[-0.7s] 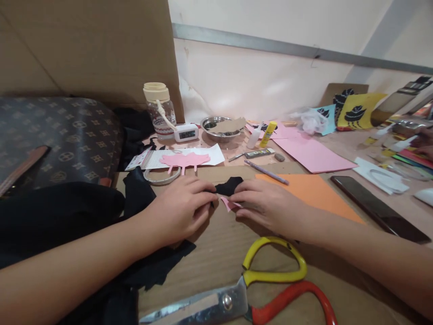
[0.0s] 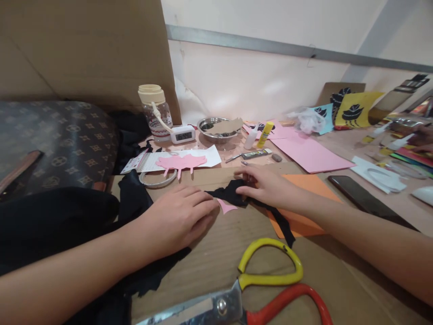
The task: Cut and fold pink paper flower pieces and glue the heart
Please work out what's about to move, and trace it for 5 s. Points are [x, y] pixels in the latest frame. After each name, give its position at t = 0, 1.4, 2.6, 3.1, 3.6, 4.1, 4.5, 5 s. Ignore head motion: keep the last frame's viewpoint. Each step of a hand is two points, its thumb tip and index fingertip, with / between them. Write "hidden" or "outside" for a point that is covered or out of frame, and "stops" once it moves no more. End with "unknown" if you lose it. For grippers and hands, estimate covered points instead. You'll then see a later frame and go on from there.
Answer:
black fabric scrap: [235, 193] [239, 226] [245, 235] [243, 232] [243, 215] [243, 226] [241, 230] [244, 230]
left hand: [214, 214]/[219, 209] [218, 244]/[220, 227] [208, 216]/[221, 218] [217, 206]/[221, 207] [209, 209]/[219, 215] [205, 223]/[218, 230] [203, 225]/[215, 233] [210, 229]/[218, 230]
right hand: [238, 186]/[235, 176] [257, 246]/[251, 248] [243, 220]/[244, 224] [248, 220]/[238, 221] [264, 223]/[254, 229] [250, 193]/[246, 197] [223, 210]/[220, 204] [230, 203]/[229, 205]

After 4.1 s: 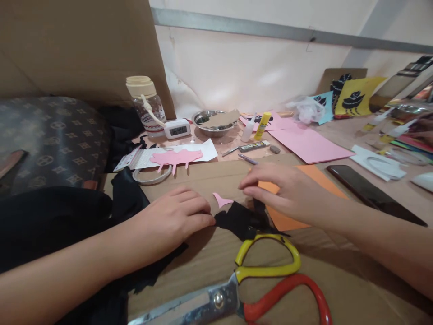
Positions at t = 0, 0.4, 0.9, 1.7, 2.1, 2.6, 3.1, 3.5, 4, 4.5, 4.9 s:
small pink paper cutout: [222, 200] [220, 200] [231, 202] [227, 219] [229, 220] [227, 219] [226, 219] [225, 220] [229, 221] stops
black fabric scrap: [239, 219] [237, 225] [240, 225] [237, 230] [239, 231] [235, 226] [235, 228] [237, 230] [240, 232] [242, 232] [244, 233]
left hand: [201, 218]/[215, 224] [199, 220]/[211, 227] [205, 224]/[215, 224] [218, 214]/[212, 222] [222, 217]/[215, 223] [222, 218]/[215, 222] [222, 216]/[215, 219] [216, 214]/[217, 222] [222, 224]/[227, 224] [218, 227]/[217, 217] [221, 222]/[219, 224]
right hand: [245, 186]/[242, 190] [220, 204]/[216, 198] [225, 197]/[224, 199] [227, 213]/[236, 225] [238, 220]/[233, 225] [235, 230]/[231, 236] [236, 231]/[231, 235] [236, 227]/[228, 232] [239, 226]/[231, 230] [239, 221]/[230, 224] [238, 222]/[231, 226]

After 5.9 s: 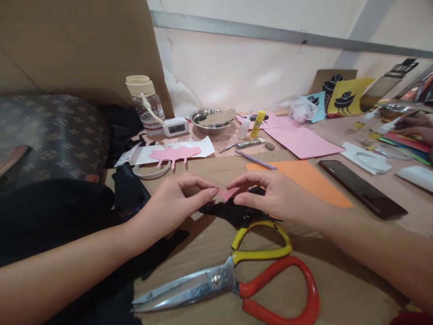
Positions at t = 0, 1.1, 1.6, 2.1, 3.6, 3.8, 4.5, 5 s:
small pink paper cutout: [228, 193] [227, 202] [222, 212] [224, 212] [225, 210] [224, 206] [218, 204] [217, 209]
black fabric scrap: [235, 212] [235, 212] [232, 220] [234, 219] [233, 207] [232, 202] [224, 192] [222, 193]
left hand: [218, 191]/[216, 196] [216, 203]/[215, 210] [215, 211]/[212, 215] [214, 210]/[212, 213] [217, 215]/[217, 212] [216, 212]/[213, 212] [214, 211]/[208, 215] [214, 211]/[208, 216]
right hand: [230, 196]/[227, 193] [227, 199]/[215, 184] [225, 208]/[219, 207] [228, 212]/[222, 205] [248, 213]/[236, 222] [246, 210]/[235, 217] [239, 213]/[222, 208] [226, 207]/[217, 206]

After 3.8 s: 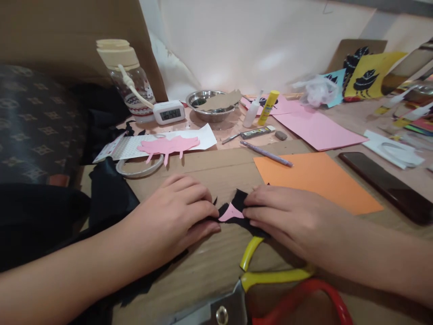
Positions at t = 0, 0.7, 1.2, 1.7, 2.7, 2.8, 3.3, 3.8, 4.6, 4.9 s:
small pink paper cutout: [231, 213] [223, 212] [221, 217] [228, 209] [221, 214] [222, 213] [225, 210] [226, 210] [217, 193] [227, 196]
black fabric scrap: [241, 209] [231, 197] [228, 197] [230, 199] [228, 197] [228, 197] [230, 197] [231, 198] [228, 197] [227, 204]
left hand: [220, 222]/[216, 220] [217, 223]/[210, 225] [218, 222]/[210, 225] [216, 224]/[209, 227] [220, 227]/[212, 224] [219, 227]/[215, 221] [214, 226]/[217, 220] [217, 218]/[215, 218] [218, 199]/[217, 210] [219, 187]/[217, 197]
right hand: [260, 220]/[244, 227] [251, 225]/[228, 217] [233, 215]/[221, 212] [242, 210]/[232, 204] [236, 217]/[233, 218] [236, 218]/[232, 217] [255, 220]/[233, 214] unknown

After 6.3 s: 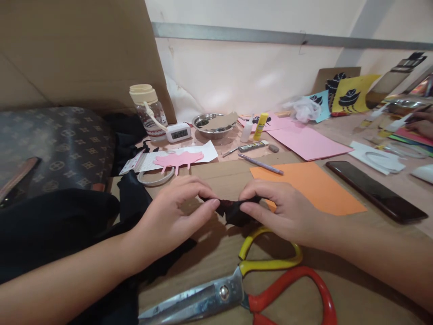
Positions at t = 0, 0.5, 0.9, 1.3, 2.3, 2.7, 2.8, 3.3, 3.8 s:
small pink paper cutout: hidden hidden [219, 192] [219, 215] [211, 211] [213, 215] stops
black fabric scrap: [234, 211] [236, 213] [226, 200] [222, 209] [218, 203] [222, 209] [223, 209] [223, 208] [222, 202]
left hand: [214, 199]/[216, 207] [229, 225]/[227, 196] [205, 190]/[214, 184] [199, 220]/[202, 228] [188, 220]/[193, 221] [191, 225]/[206, 218] [191, 232]/[211, 217] [190, 235]/[210, 216] [201, 225]/[214, 220]
right hand: [242, 204]/[241, 208] [240, 200]/[235, 204] [236, 195]/[231, 194] [237, 215]/[232, 214] [233, 214]/[223, 211] [228, 203]/[218, 189] [226, 194]/[216, 179] [241, 186]/[237, 183] [247, 210]/[232, 182]

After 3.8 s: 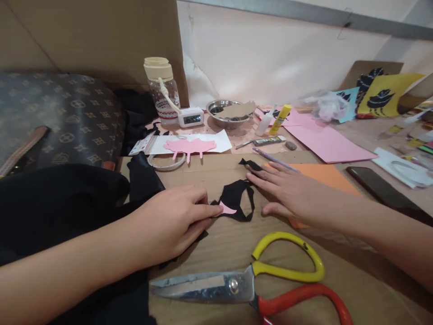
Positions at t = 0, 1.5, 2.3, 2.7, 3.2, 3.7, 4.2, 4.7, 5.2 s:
left hand: [213, 217]/[225, 213] [212, 215]/[220, 213] [212, 220]/[221, 214] [210, 216]/[224, 215] [210, 215]/[224, 212] [206, 214]/[216, 210] [208, 217]/[216, 211] [206, 223]/[221, 217] [204, 222]/[221, 218]
right hand: [259, 208]/[246, 177] [248, 270]/[233, 232] [251, 259]/[233, 216] [252, 256]/[235, 214] [253, 254]/[233, 219] [255, 255]/[237, 224] [251, 261]/[247, 239] [253, 262]/[250, 237] [253, 252]/[253, 238]

